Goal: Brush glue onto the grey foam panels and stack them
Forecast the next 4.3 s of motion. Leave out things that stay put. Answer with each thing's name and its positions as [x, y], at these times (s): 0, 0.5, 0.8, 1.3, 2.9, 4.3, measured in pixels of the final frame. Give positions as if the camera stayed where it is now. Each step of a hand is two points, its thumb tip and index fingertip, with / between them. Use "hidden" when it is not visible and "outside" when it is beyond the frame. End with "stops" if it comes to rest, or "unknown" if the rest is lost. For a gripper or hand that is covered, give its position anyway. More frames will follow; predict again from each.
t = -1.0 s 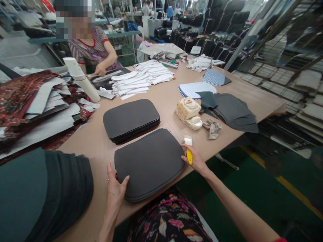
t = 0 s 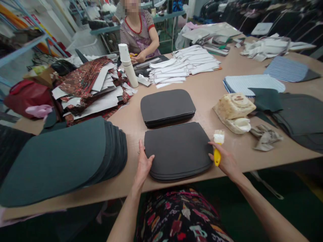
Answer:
yellow-handled glue brush: [218, 148] [217, 148] [215, 148] [207, 151] [212, 152] [207, 146]
fanned stack of grey foam panels: [178, 151] [175, 150] [172, 151] [173, 145] [182, 135] [178, 151]
right hand: [209, 154]/[208, 144] [210, 153]/[209, 144] [206, 152]/[206, 147] [200, 154]/[199, 149] [198, 154]/[200, 151] [197, 156]/[197, 151]

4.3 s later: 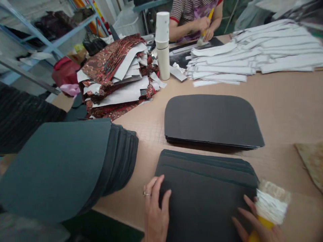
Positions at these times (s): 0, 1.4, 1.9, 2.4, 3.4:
yellow-handled glue brush: [266, 216] hidden hidden [247, 210] [188, 180]
fanned stack of grey foam panels: [208, 202] [184, 191] [184, 194] [199, 207] [194, 217]
left hand: [166, 191]/[165, 178] [155, 186]/[159, 178] [155, 184]/[161, 177] [161, 186]/[173, 174] [160, 187]/[164, 161]

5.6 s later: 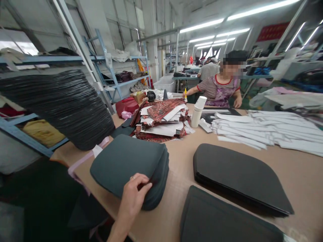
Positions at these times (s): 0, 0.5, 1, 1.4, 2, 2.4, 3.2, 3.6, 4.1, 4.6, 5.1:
yellow-handled glue brush: hidden [191, 178] outside outside outside outside [284, 191] [249, 160] [209, 157] [206, 144] [221, 131]
dark green foam panel: [129, 163] [134, 169] [187, 221] outside outside outside [233, 228] stops
left hand: [149, 181]/[149, 186] [165, 190]/[173, 188] [164, 222]/[172, 214] [206, 235]/[198, 227] [193, 227]/[182, 204] [184, 216]/[176, 206] [190, 214]/[186, 201] [242, 192]/[237, 175] [236, 186]/[230, 173] [238, 186]/[230, 171] [239, 185]/[231, 171]

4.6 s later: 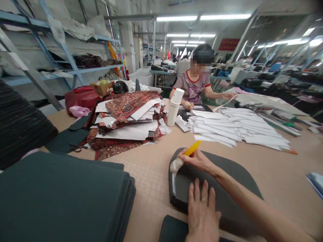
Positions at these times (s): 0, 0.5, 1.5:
yellow-handled glue brush: [185, 155] [201, 135] [276, 158]
left hand: [225, 215]/[213, 189] [225, 212]/[213, 188] [205, 199]/[211, 184]
right hand: [179, 157]/[180, 159] [198, 136]/[195, 136] [270, 158]/[261, 156]

